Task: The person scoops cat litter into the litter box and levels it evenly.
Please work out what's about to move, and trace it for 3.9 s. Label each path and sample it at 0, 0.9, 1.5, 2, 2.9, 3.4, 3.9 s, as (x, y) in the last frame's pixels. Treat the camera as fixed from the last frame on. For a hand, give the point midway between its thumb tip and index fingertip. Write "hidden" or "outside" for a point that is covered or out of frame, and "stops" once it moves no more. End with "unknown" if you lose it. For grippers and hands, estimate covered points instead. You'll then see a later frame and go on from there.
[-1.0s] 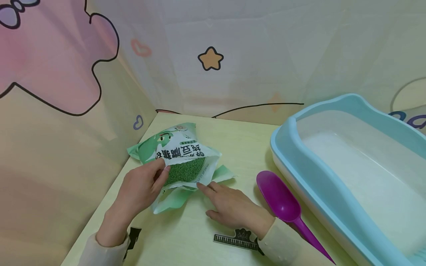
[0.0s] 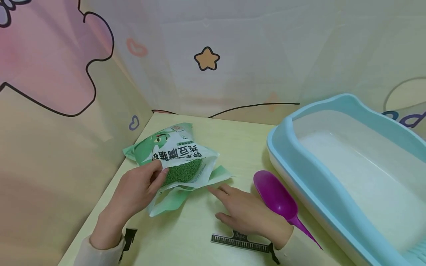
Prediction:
right hand: (214, 196) (256, 198) (278, 213) (289, 222) (295, 229) stops

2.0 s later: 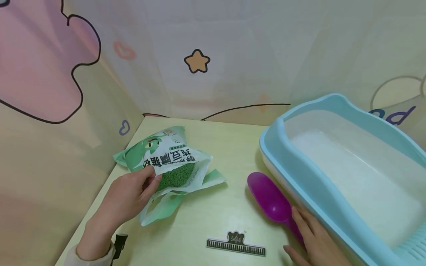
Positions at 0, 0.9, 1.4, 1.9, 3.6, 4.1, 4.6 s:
purple plastic scoop: (281, 211) (281, 211) (281, 210) (280, 208) (265, 202) (262, 200) (254, 198)
right hand: (283, 221) (290, 228) (291, 229) (292, 228) (278, 219) (275, 219) (273, 219)

